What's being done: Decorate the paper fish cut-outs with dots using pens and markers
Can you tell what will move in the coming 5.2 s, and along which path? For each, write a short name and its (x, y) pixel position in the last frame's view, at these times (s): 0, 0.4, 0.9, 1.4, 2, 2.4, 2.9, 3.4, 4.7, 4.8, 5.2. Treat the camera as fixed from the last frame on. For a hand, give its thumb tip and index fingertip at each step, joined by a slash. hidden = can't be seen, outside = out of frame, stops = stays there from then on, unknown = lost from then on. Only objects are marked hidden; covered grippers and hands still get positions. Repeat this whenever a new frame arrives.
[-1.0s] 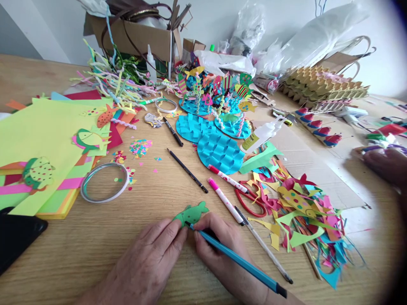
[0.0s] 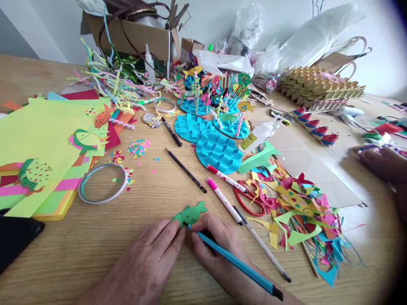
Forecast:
blue marker pen: (235, 260) (237, 260) (249, 260) (246, 267) (243, 268) (246, 267) (245, 266) (245, 266) (243, 264) stops
right hand: (199, 232)/(194, 237) (199, 231)/(194, 236) (209, 230)/(206, 237) (207, 235)/(203, 241) (205, 236)/(200, 242) (207, 235)/(202, 242) stops

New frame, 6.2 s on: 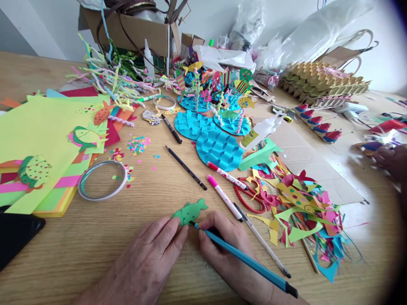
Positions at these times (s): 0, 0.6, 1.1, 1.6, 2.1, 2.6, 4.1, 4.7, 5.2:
blue marker pen: (244, 258) (242, 258) (242, 257) (248, 254) (257, 269) (249, 261) stops
clear pen with black grip: (262, 240) (262, 240) (262, 240) (262, 240) (262, 240) (242, 212) (229, 280) (222, 275) (223, 275)
left hand: (164, 247)/(187, 228) (162, 247)/(188, 228) (163, 246)/(187, 228) (166, 246)/(187, 228) (162, 242)/(187, 229) (160, 243)/(184, 230) (155, 253)/(182, 232) (154, 255)/(181, 233) (154, 256)/(180, 234)
right hand: (206, 228)/(202, 236) (206, 229)/(202, 237) (206, 228)/(201, 236) (208, 227)/(206, 235) (247, 243)/(225, 238) (240, 235)/(235, 245) (204, 247)/(198, 251) (203, 244)/(194, 249) (203, 243)/(195, 247)

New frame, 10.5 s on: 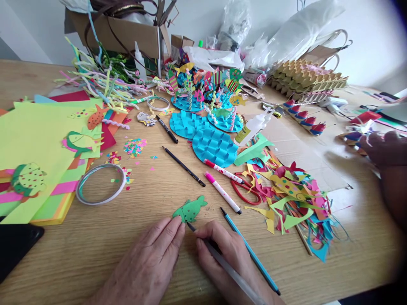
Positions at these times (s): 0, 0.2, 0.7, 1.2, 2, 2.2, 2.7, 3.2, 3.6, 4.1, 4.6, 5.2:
blue marker pen: (250, 250) (250, 250) (250, 250) (250, 250) (250, 250) (250, 250) (245, 245) (248, 246) (275, 274) (297, 264) (281, 239) (237, 221)
clear pen with black grip: (226, 265) (226, 266) (234, 273) (317, 280) (288, 226) (275, 231) (270, 237) stops
green paper fish cut-out: (190, 210) (190, 210) (189, 210) (191, 213) (193, 212) (192, 210) (191, 208) (192, 213) (184, 219) stops
left hand: (158, 253)/(184, 230) (158, 253)/(183, 230) (159, 252)/(185, 229) (165, 235)/(186, 230) (185, 219)/(199, 207) (189, 219)/(198, 205) (187, 215)/(196, 203) (185, 217)/(199, 207) (175, 217)/(192, 213) (153, 220)/(173, 211) (155, 257)/(178, 236) (168, 257)/(188, 232)
right hand: (205, 237)/(198, 243) (205, 238)/(197, 244) (209, 243)/(204, 250) (278, 235)/(255, 229) (279, 230)/(265, 236) (250, 243)/(249, 249) (244, 242)/(241, 243) (252, 245)/(233, 241) (254, 244)/(244, 247) (262, 220)/(247, 215) (228, 215)/(230, 223) (200, 216)/(202, 220)

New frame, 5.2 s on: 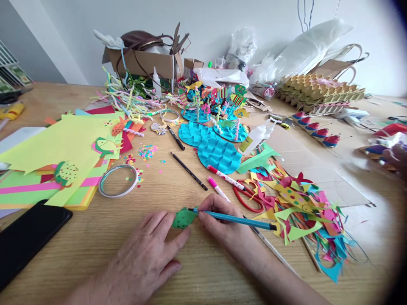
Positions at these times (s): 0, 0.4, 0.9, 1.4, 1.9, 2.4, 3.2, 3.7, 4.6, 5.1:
blue marker pen: (232, 219) (228, 228) (225, 228) (224, 228) (223, 229) (224, 229) (230, 221) (225, 223) (223, 225) (222, 226)
left hand: (170, 252)/(189, 230) (172, 251)/(193, 224) (180, 252)/(192, 224) (181, 249)/(190, 224) (189, 255)/(190, 223) stops
right hand: (200, 214)/(202, 217) (199, 217)/(196, 222) (197, 217)/(195, 222) (196, 218)/(193, 223) (197, 217)/(194, 222) (197, 218)/(194, 223) (200, 213)/(196, 217) (197, 216)/(194, 219) stops

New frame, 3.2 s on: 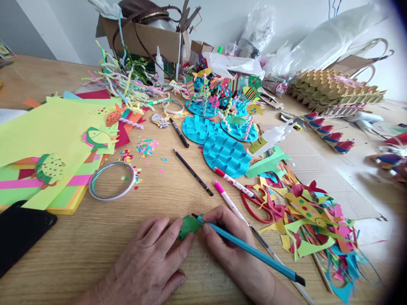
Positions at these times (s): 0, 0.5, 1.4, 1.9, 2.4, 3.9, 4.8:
blue marker pen: (247, 248) (242, 251) (239, 252) (237, 253) stops
right hand: (205, 224)/(201, 229) (202, 228)/(198, 232) (200, 229)/(196, 234) stops

